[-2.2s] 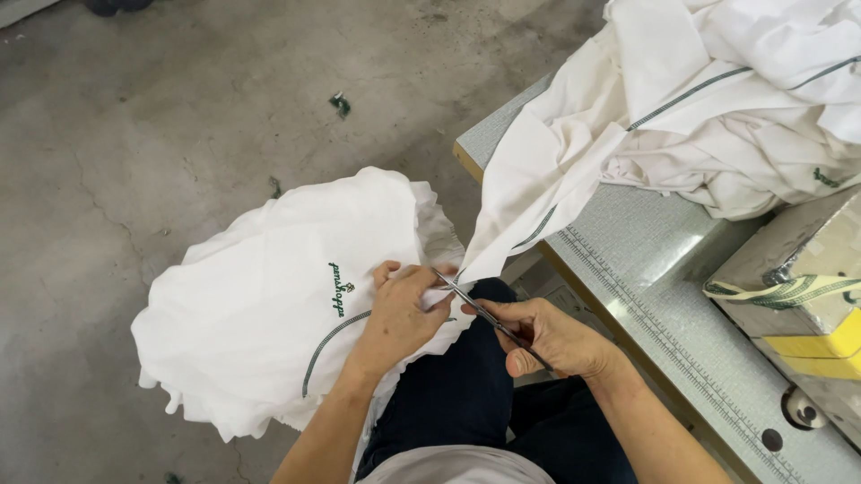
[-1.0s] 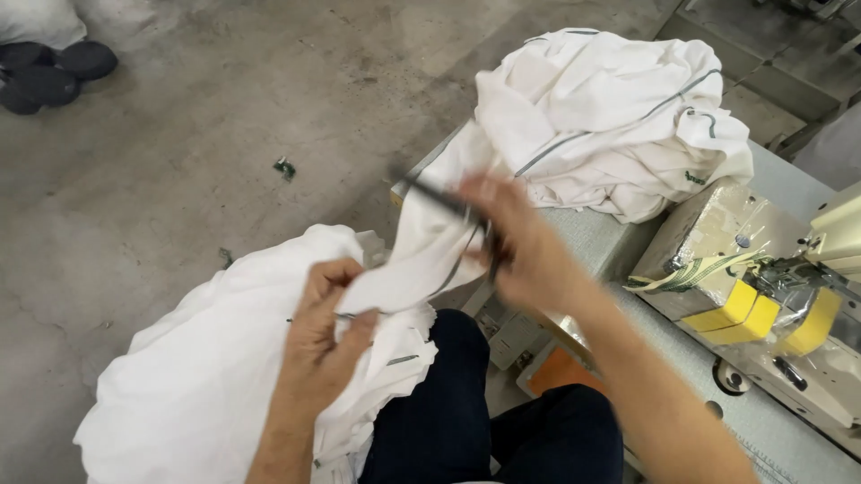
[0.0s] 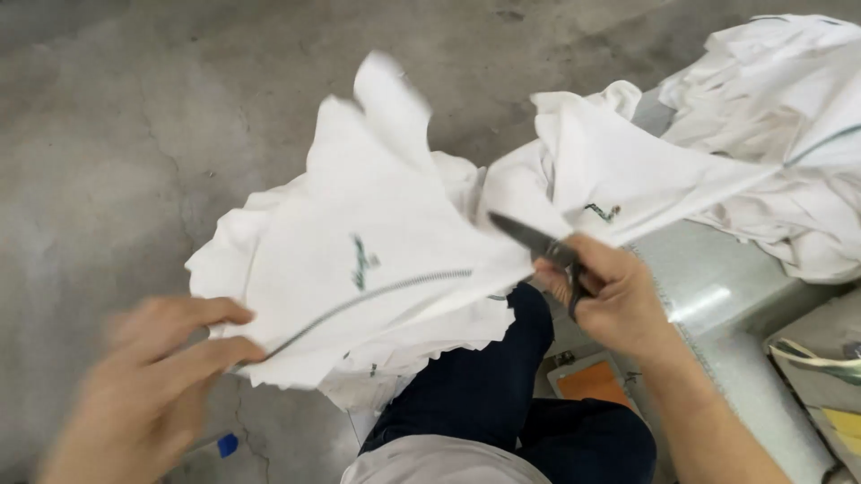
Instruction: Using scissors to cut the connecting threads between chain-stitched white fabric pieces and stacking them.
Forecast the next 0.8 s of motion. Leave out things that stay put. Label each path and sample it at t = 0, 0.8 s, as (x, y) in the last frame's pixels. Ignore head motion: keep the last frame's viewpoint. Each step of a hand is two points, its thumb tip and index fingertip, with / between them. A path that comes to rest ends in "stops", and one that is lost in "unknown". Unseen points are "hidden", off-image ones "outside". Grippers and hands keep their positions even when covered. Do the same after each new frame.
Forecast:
metal scissors: (552, 251) (727, 133)
white fabric piece with green logo: (357, 242) (326, 52)
right hand: (549, 281)/(538, 275) (639, 103)/(649, 90)

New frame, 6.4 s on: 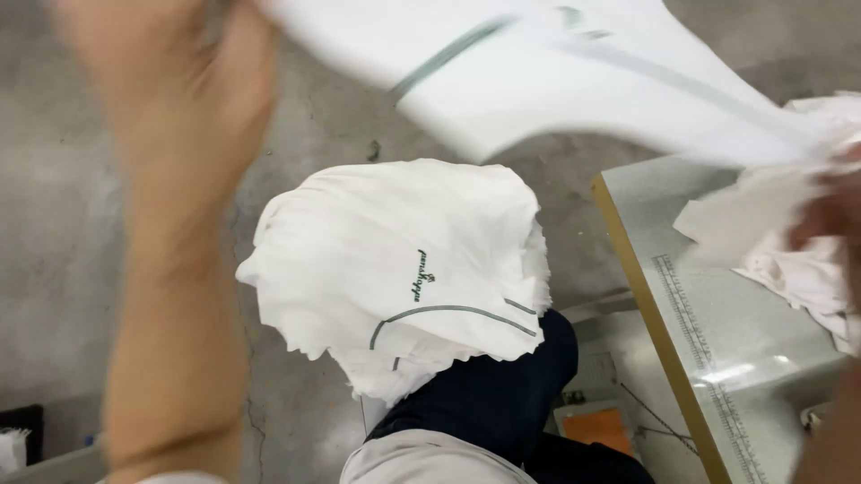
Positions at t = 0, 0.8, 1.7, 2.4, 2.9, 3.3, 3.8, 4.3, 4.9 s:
metal scissors: hidden (611, 305) (612, 352) outside (663, 280) (590, 320) (599, 385) (592, 355) outside
white fabric piece with green logo: (538, 67) (401, 248) (420, 259) (442, 313) (442, 313) hidden hidden hidden hidden
white fabric piece with green logo: hidden (706, 233) (742, 233) (589, 232) (409, 142) (415, 249) (418, 262) (429, 306) (429, 306)
white fabric piece with green logo: hidden hidden hidden hidden (766, 258) (766, 258) (766, 258) (805, 273) (659, 246)
left hand: outside/(225, 24) (570, 322)/(570, 304) (588, 314)/(625, 308) (506, 149)/(535, 144) (182, 223)/(219, 171) (470, 295)/(479, 274) (558, 335)/(553, 332) (587, 312)/(587, 315) (530, 145)/(548, 105)
right hand: (762, 244)/(760, 251) (586, 328)/(596, 303) (628, 427)/(585, 333) outside/(833, 233) (626, 313)/(625, 296) (576, 343)/(573, 331) (619, 447)/(570, 363) (610, 427)/(558, 347) outside

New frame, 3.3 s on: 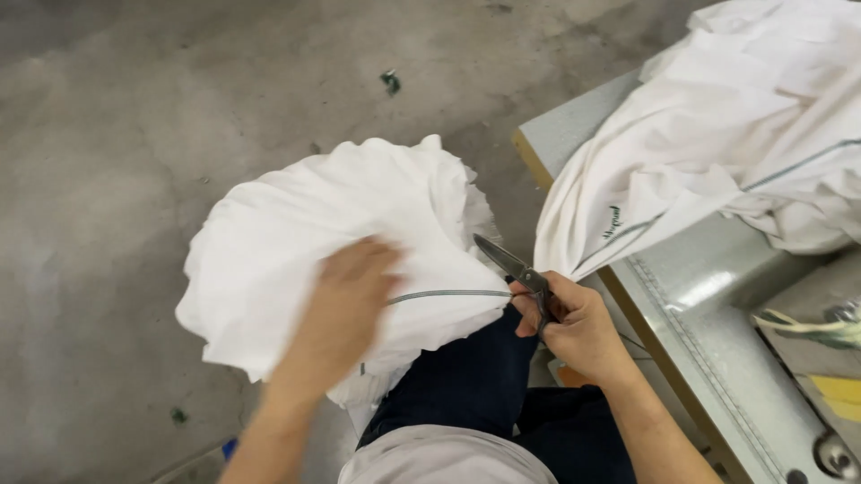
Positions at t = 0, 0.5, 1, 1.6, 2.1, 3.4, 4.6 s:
metal scissors: (525, 276) (542, 338) (525, 311) (777, 98) (614, 201) (572, 292) (562, 258)
white fabric piece with green logo: (330, 249) (333, 261) (357, 302) (357, 302) (357, 302) hidden hidden
white fabric piece with green logo: (639, 181) (639, 181) (686, 185) (533, 192) (296, 155) (350, 254) (383, 332)
white fabric piece with green logo: hidden hidden hidden hidden (668, 138) (668, 138) (303, 173)
left hand: (398, 281)/(403, 258) (497, 298)/(493, 296) (521, 269)/(523, 272) (407, 117)/(414, 71) outside/(18, 261) (522, 251)/(545, 201) unknown
right hand: (516, 302)/(511, 290) (565, 393)/(515, 322) (549, 377)/(496, 310) (801, 168)/(753, 144) (613, 222)/(600, 205) (586, 358)/(545, 286) (577, 274)/(562, 263)

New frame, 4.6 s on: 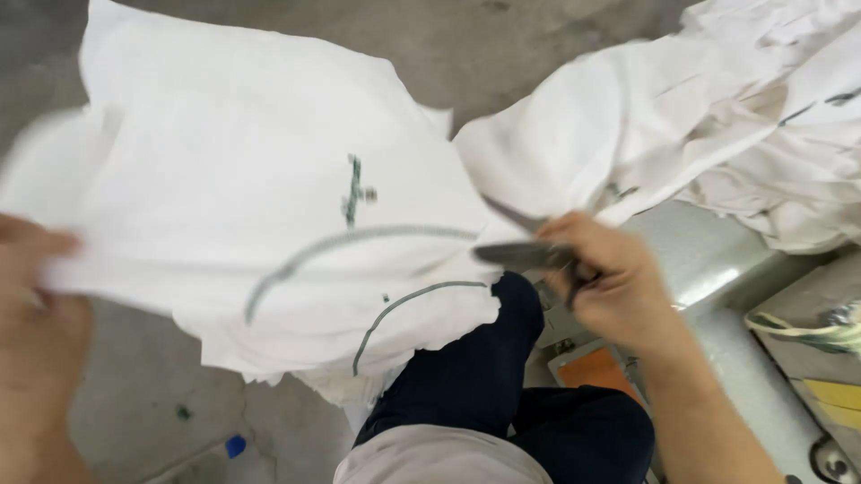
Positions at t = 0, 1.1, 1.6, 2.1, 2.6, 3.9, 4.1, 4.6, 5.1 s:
metal scissors: (541, 257) (514, 304) (578, 360) (554, 326) (541, 313) (565, 226) (517, 261) (589, 346) (533, 304)
white fabric piece with green logo: (276, 175) (328, 252) (318, 263) (320, 261) (324, 260) (367, 332) hidden hidden hidden
white fabric piece with green logo: (592, 134) (592, 134) (592, 134) (592, 134) (592, 134) (300, 183) (337, 249) (316, 259) (323, 260)
right hand: (557, 273)/(539, 262) (503, 328)/(498, 311) (590, 417)/(559, 336) (559, 376)/(528, 312) (550, 373)/(514, 303) (546, 252)/(536, 246) (520, 288)/(510, 277) (574, 391)/(552, 329) (541, 368)/(514, 294)

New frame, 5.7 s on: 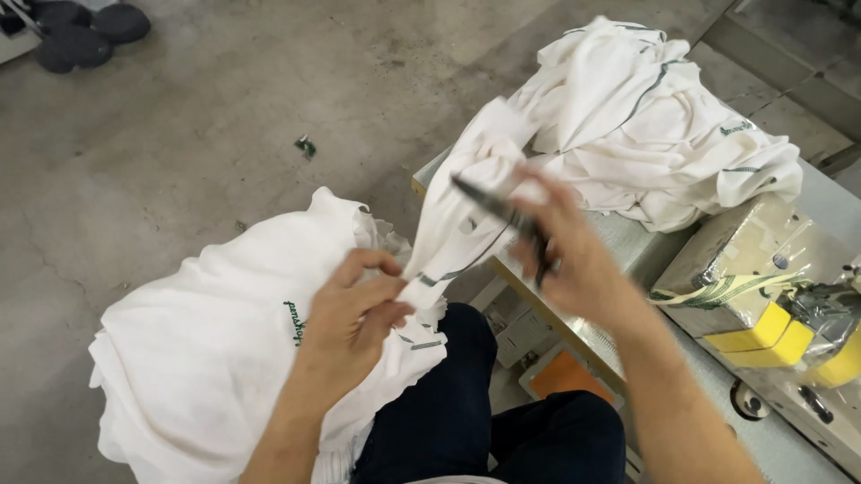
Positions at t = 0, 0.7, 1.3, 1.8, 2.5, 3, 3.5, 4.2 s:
metal scissors: (514, 222) (630, 15) outside (610, 35) (439, 288) (482, 298) (483, 316) (469, 315)
white fabric piece with green logo: (464, 202) (402, 182) (428, 185) (434, 212) (183, 307) (235, 335) (240, 330) (242, 336)
left hand: (397, 298)/(411, 301) (275, 52)/(278, 106) (290, 50)/(296, 91) (322, 166)/(307, 154) outside (443, 314)/(431, 308) (440, 313)/(441, 313) (404, 308)/(406, 274)
right hand: (506, 258)/(494, 209) (581, 89)/(599, 98) (606, 78)/(625, 85) (588, 97)/(597, 94) (479, 319)/(438, 303) (471, 356)/(466, 299) (506, 355)/(458, 321) (492, 354)/(446, 322)

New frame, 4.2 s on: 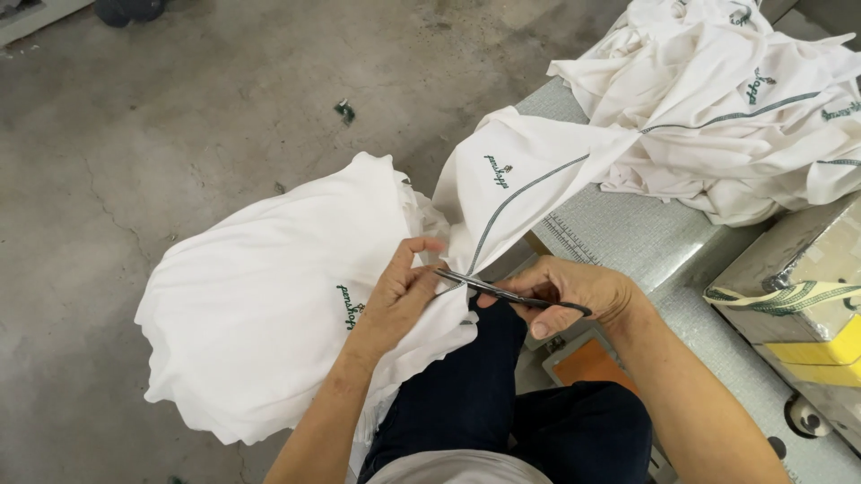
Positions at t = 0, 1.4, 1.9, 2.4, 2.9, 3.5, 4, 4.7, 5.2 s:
metal scissors: (509, 294) (506, 226) (501, 271) (509, 338) (500, 324) outside (530, 220) (546, 322) (516, 330)
white fabric piece with green logo: (282, 296) (315, 362) hidden hidden hidden hidden hidden hidden hidden
white fabric piece with green logo: (518, 175) (187, 207) (285, 293) (293, 299) (347, 359) (347, 359) (347, 359) hidden hidden
white fabric piece with green logo: hidden (514, 174) (514, 174) (514, 174) (558, 175) (461, 128) (255, 209) (300, 278) (317, 277)
right hand: (530, 336)/(483, 299) (509, 255)/(493, 232) (489, 301)/(492, 266) (553, 375)/(475, 333) (528, 391)/(474, 313) (731, 60)/(712, 41) (520, 258)/(513, 247) (530, 383)/(528, 307) (541, 391)/(493, 319)

